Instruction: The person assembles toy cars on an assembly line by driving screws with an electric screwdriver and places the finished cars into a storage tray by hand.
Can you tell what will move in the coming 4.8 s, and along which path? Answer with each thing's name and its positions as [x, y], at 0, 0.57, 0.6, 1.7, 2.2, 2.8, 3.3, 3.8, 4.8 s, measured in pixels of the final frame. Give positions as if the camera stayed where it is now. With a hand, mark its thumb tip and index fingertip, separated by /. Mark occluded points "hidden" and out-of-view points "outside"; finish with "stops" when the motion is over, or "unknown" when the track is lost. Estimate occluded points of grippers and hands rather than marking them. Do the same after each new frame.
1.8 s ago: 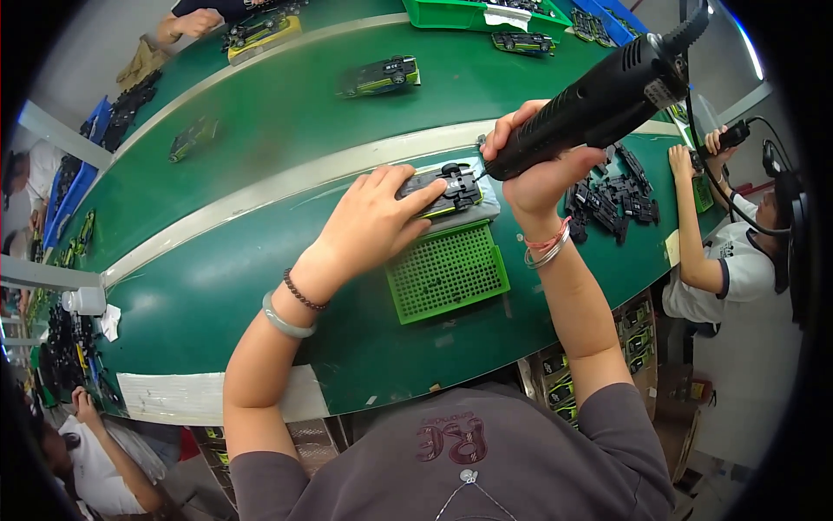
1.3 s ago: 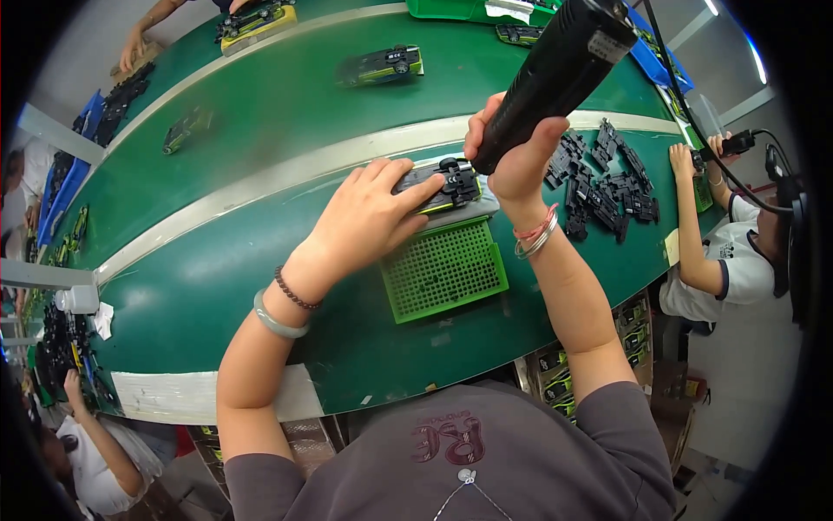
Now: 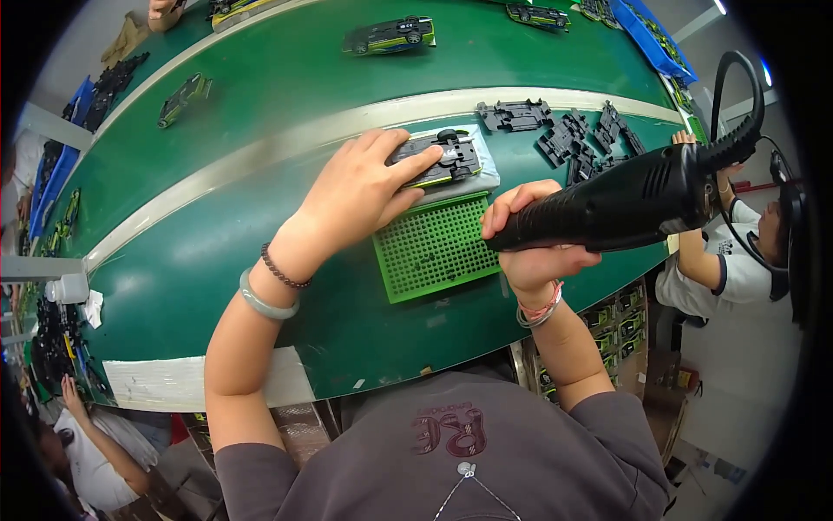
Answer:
black electric screwdriver: [605, 204] [613, 94] [587, 72] [393, 39] [634, 117] [614, 192] [615, 193] [610, 185] [583, 171]
green and black toy car: [432, 158] [410, 164] [411, 165] [421, 170] [409, 151] [207, 133] [369, 68] [188, 149] [198, 464]
left hand: [415, 192]/[437, 151] [364, 208]/[352, 146] [366, 209]/[355, 148] [375, 211]/[364, 161] [359, 185]/[359, 130] [218, 138]/[217, 111] [359, 73]/[360, 67] [151, 148]/[154, 128] [218, 475]/[207, 483]
right hand: [611, 269]/[515, 198] [667, 213]/[490, 95] [648, 181]/[450, 80] [404, 115]/[344, 118] [665, 210]/[542, 84] [627, 239]/[571, 175] [631, 236]/[575, 178] [627, 227]/[573, 170] [636, 162]/[582, 147]

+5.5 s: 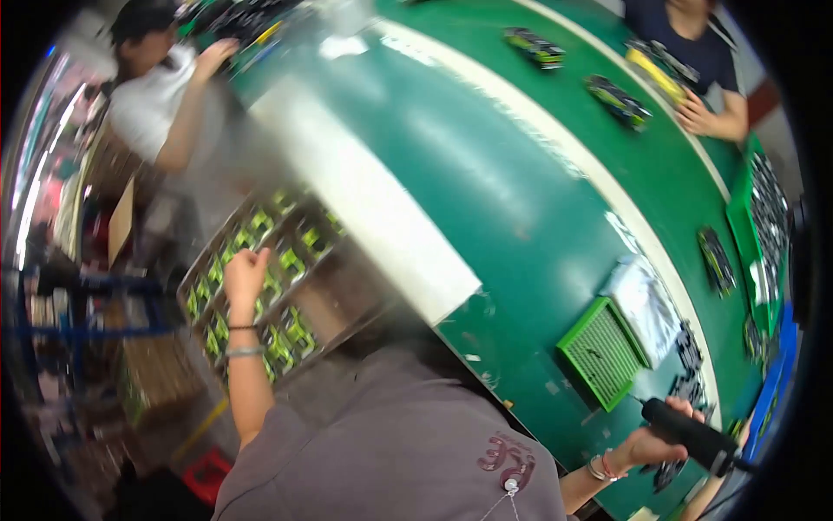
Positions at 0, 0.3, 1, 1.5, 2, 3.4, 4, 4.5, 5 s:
black electric screwdriver: [690, 435] [687, 440] [684, 428] [688, 411] [696, 431] [695, 439] [684, 451] [684, 438] [717, 451]
green and black toy car: [618, 102] [618, 102] [620, 109] [672, 204] [654, 316] stops
left hand: [268, 250]/[256, 263] [448, 150]/[432, 150] [603, 102]/[634, 90] [647, 206]/[686, 176] [629, 316]/[670, 301] [648, 336]/[666, 330] [632, 327]/[668, 327] [635, 323]/[666, 326] [630, 316]/[665, 318]
right hand: [680, 461]/[697, 405] [674, 466]/[689, 412] [663, 446]/[668, 403] [669, 427]/[674, 393] [677, 453]/[681, 401] [672, 472]/[676, 403] [652, 495]/[672, 405] [657, 474]/[662, 387] [676, 504]/[709, 401]

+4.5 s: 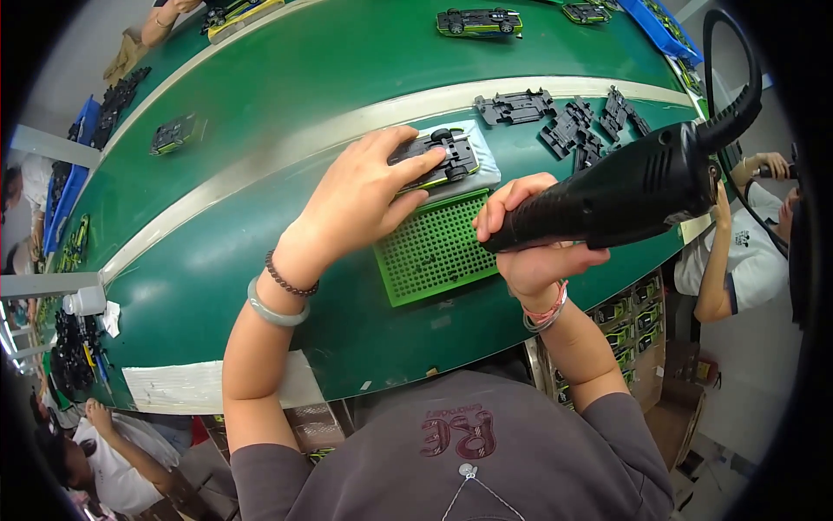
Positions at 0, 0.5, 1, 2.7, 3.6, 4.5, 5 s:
black electric screwdriver: [603, 195] [659, 158] [584, 59] [620, 214] [644, 170] [362, 42] [343, 48]
green and black toy car: [432, 159] [428, 163] [428, 162] [430, 159] [406, 168] [412, 172] [407, 168]
left hand: [419, 195]/[441, 153] [406, 200]/[430, 153] [409, 199]/[429, 155] [404, 194]/[429, 154] [376, 220]/[361, 139] [385, 212]/[367, 159] [380, 208]/[363, 152]
right hand: [623, 263]/[511, 196] [690, 258]/[568, 142] [628, 125]/[501, 76] [650, 299]/[540, 201] [687, 266]/[541, 149] [382, 117]/[329, 122] [381, 90]/[329, 119]

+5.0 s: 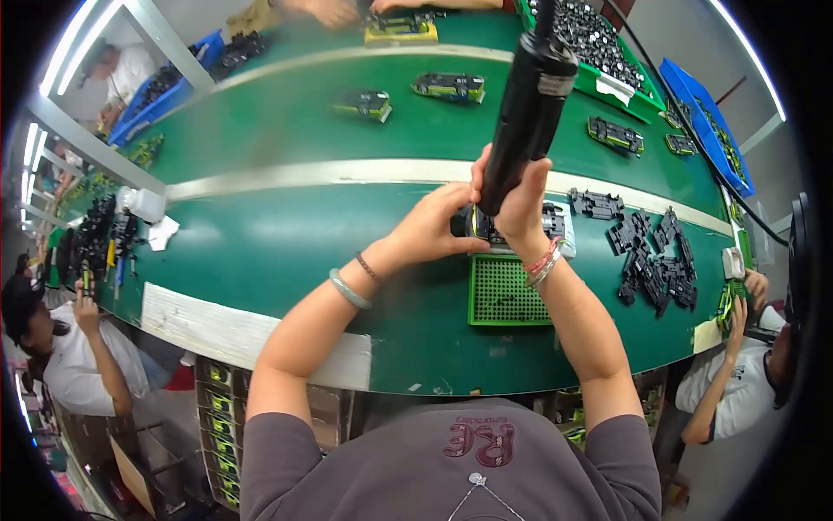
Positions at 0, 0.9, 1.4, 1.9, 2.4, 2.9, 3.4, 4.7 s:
black electric screwdriver: [525, 124] [652, 265] [657, 267] [657, 264] [659, 261] [660, 260] [661, 259] [662, 238]
green and black toy car: [512, 225] [472, 138] [584, 148] [415, 140] [283, 152] [405, 144] [566, 162] [312, 425]
left hand: [481, 248]/[485, 200] [502, 139]/[502, 112] [574, 145]/[583, 137] [390, 114]/[392, 96] [276, 169]/[277, 135] [374, 120]/[375, 93] [559, 161]/[570, 149] [308, 429]/[304, 438]
right hand: [550, 167]/[483, 166] [657, 298]/[616, 259] [658, 293]/[622, 263] [663, 296]/[627, 256] [670, 288]/[633, 248] [669, 289]/[634, 248] [670, 289]/[633, 248] [687, 248]/[642, 219]

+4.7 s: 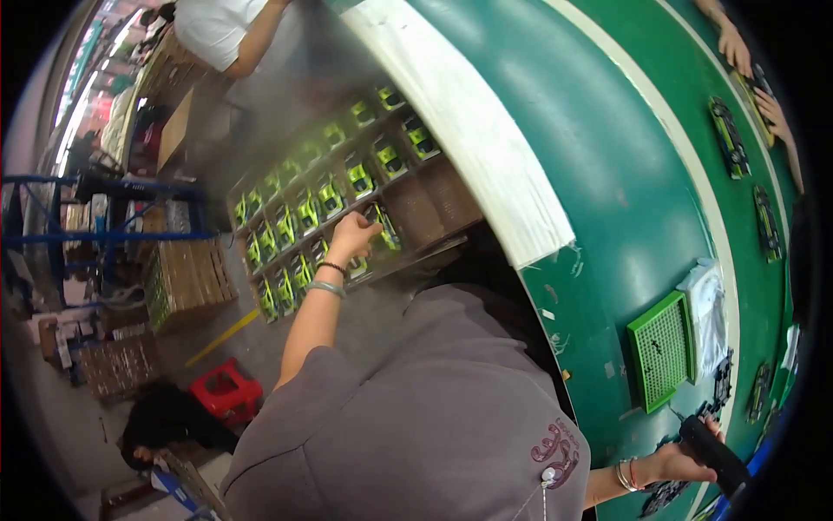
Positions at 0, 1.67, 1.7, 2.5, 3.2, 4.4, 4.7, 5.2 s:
black electric screwdriver: [713, 455] [718, 446] [718, 447] [722, 447] [722, 444] [695, 417] [692, 439] [692, 439]
green and black toy car: [767, 224] [720, 325] [719, 326] [715, 340] [713, 341] [710, 333] [725, 333] [724, 341]
left hand: [379, 227]/[365, 229] [700, 312]/[746, 306] [697, 317]/[742, 313] [692, 332]/[714, 344] [689, 331]/[714, 346] [686, 324]/[717, 328] [700, 324]/[736, 330] [693, 336]/[721, 317]
right hand: [711, 482]/[721, 427] [698, 459]/[702, 406] [698, 458]/[704, 405] [695, 461]/[710, 406] [695, 465]/[705, 405] [674, 425]/[680, 441] [726, 356]/[726, 352] [723, 348]/[736, 337]

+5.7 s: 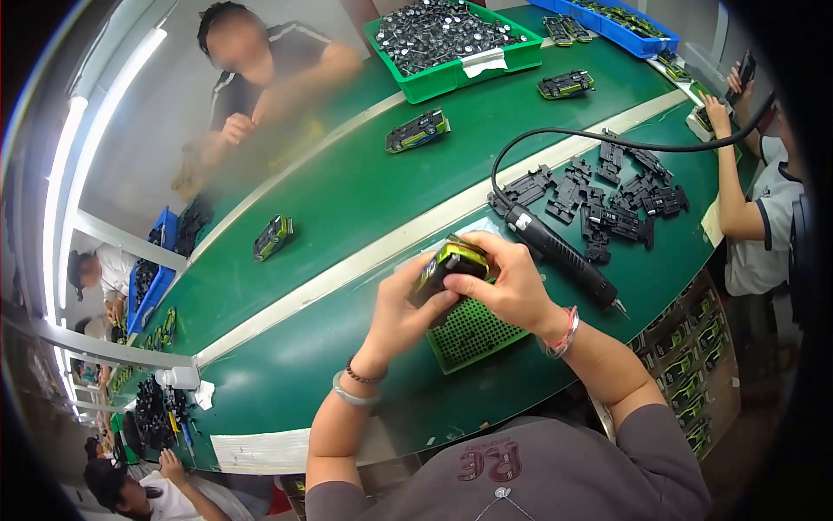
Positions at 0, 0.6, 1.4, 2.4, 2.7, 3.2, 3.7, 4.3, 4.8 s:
black electric screwdriver: [560, 254] [559, 256] [599, 194] [610, 254] [607, 253] [607, 239] [533, 154] [493, 150] [557, 240]
green and black toy car: [450, 272] [448, 247] [456, 260] stops
left hand: [457, 297]/[449, 254] [437, 281]/[434, 247] [444, 291]/[448, 262] unknown
right hand: [452, 282]/[453, 246] [519, 238]/[535, 203] [573, 241]/[580, 208] [650, 299]/[552, 265] [641, 300]/[549, 264] [642, 284]/[542, 250] [584, 191]/[492, 184] [535, 178]/[472, 193] [610, 277]/[492, 269]

